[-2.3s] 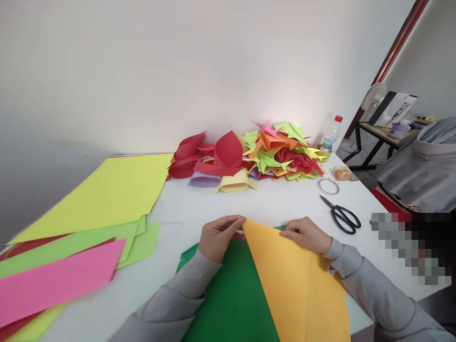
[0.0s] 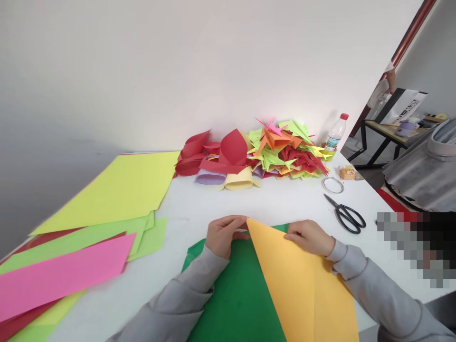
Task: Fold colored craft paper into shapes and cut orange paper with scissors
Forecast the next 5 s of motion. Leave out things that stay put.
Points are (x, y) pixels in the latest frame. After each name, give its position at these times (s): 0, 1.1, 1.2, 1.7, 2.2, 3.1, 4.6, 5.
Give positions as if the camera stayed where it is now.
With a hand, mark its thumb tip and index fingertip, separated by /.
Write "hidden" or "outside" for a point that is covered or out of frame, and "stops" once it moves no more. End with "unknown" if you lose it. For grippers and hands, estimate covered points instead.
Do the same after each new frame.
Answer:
orange paper sheet: (305, 284) (274, 274) (274, 274) (273, 274) (272, 267) (275, 254) (287, 241) (287, 239)
left hand: (248, 216)/(248, 220) (226, 204)/(222, 205) (227, 204)/(222, 205) (225, 202)/(221, 205) (234, 203)/(226, 204) (230, 202)/(221, 206) (283, 303)/(280, 252) (271, 296)/(279, 253)
right hand: (285, 236)/(295, 243) (286, 236)/(294, 239) (285, 236)/(293, 239) (285, 235)/(294, 239) (285, 232)/(294, 234) (285, 232)/(292, 232) (303, 215)/(302, 211) (303, 220)/(301, 219)

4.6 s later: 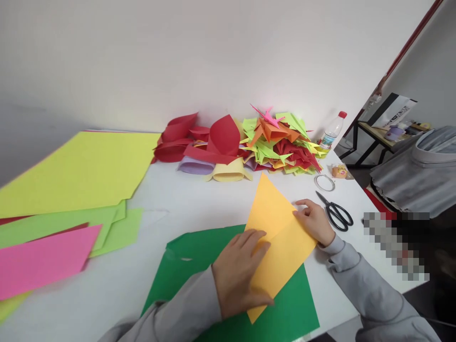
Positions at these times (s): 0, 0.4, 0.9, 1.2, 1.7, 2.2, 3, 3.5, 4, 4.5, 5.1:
orange paper sheet: (276, 237) (277, 235) (273, 232) (271, 233) (270, 233) (274, 243) (272, 239) (272, 238) (265, 236) stops
left hand: (270, 299)/(270, 249) (257, 292)/(268, 250) (265, 288)/(270, 277) (269, 285)/(280, 291) (283, 323)/(274, 341) (255, 256)/(256, 244) (247, 242)/(253, 238) (243, 239)/(251, 235) (236, 233)/(244, 230) (233, 231)/(240, 228) (235, 231)/(236, 222)
right hand: (294, 212)/(293, 208) (294, 217)/(292, 215) (293, 215)/(292, 215) (293, 216)/(292, 216) (293, 216)/(292, 216) (293, 216)/(292, 216) (293, 216)/(292, 216) (292, 213)/(291, 214) (297, 208)/(289, 205) (294, 216)/(289, 198) (292, 221)/(284, 215)

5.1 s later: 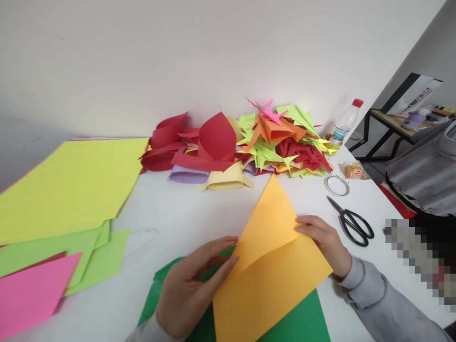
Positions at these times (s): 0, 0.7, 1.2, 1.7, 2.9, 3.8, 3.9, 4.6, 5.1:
orange paper sheet: (269, 258) (268, 262) (269, 267) (268, 256) (265, 267) (260, 234) (261, 233) stops
left hand: (234, 259)/(235, 245) (238, 252)/(238, 241) (239, 271)/(249, 262) (251, 294)/(259, 272) (224, 284)/(239, 284) (222, 263)/(227, 256) (222, 260)/(223, 260) (236, 272)/(251, 254) (271, 296)/(275, 260)
right hand: (302, 238)/(293, 231) (299, 241)/(291, 234) (296, 253)/(288, 247) (297, 258)/(288, 246) (299, 248)/(301, 249) (298, 231)/(310, 241) (297, 230)/(309, 240) (297, 232)/(298, 227) (296, 231)/(297, 228)

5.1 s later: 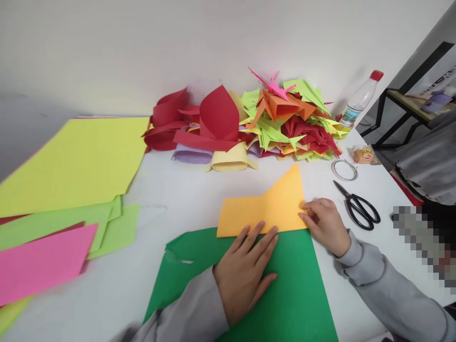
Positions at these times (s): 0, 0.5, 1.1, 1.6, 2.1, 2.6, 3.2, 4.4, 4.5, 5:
left hand: (274, 270)/(279, 239) (277, 272)/(281, 240) (275, 244)/(285, 223) (271, 243)/(286, 225) (271, 243)/(286, 226) (274, 245)/(289, 224) (261, 230)/(275, 215) (268, 237)/(281, 211) stops
right hand: (300, 214)/(302, 210) (301, 213)/(295, 203) (297, 217)/(290, 205) (293, 215)/(293, 191) (294, 203)/(297, 183) (289, 210)/(295, 182) (288, 227)/(292, 215) (280, 261)/(275, 245) (281, 259)/(275, 245) (284, 252)/(273, 244)

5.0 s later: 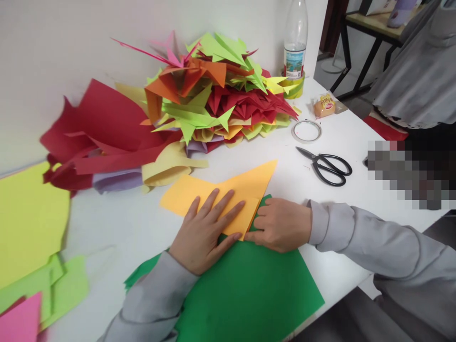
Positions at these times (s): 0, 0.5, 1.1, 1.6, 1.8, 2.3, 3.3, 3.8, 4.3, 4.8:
left hand: (237, 232)/(244, 203) (238, 233)/(244, 202) (239, 232)/(245, 202) (240, 232)/(246, 202) (240, 233)/(247, 202) (245, 238)/(246, 201) (247, 240)/(247, 201) (249, 240)/(247, 199) (243, 225)/(247, 198) (227, 214)/(228, 189)
right hand: (255, 241)/(244, 237) (254, 245)/(247, 239) (263, 189)/(258, 189) (260, 195)/(258, 193) (257, 199)/(257, 192) (255, 203)/(258, 205) (268, 197)/(254, 200) (249, 236)/(237, 234) (253, 236)/(234, 236) (253, 238)/(236, 237)

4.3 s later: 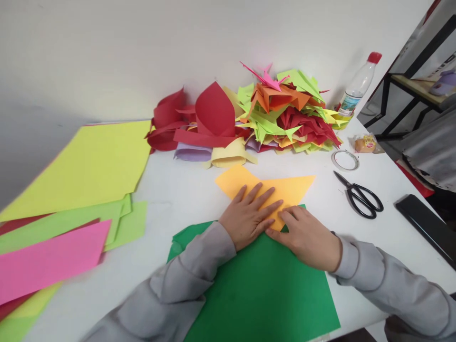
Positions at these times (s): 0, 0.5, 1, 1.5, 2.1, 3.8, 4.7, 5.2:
orange paper sheet: (266, 195) (267, 194) (277, 196) (271, 198) (268, 200) (254, 207) (259, 207) (258, 208)
left hand: (275, 224)/(282, 201) (262, 210)/(267, 189) (289, 266)/(292, 227) (279, 253)/(282, 224) (236, 208)/(235, 189) (245, 291)/(262, 274) unknown
right hand: (282, 236)/(266, 230) (283, 239)/(268, 232) (302, 224)/(296, 231) (303, 211)/(294, 211) (293, 215)/(288, 216) (262, 234)/(268, 207) (250, 227)/(264, 201) (246, 225)/(253, 185)

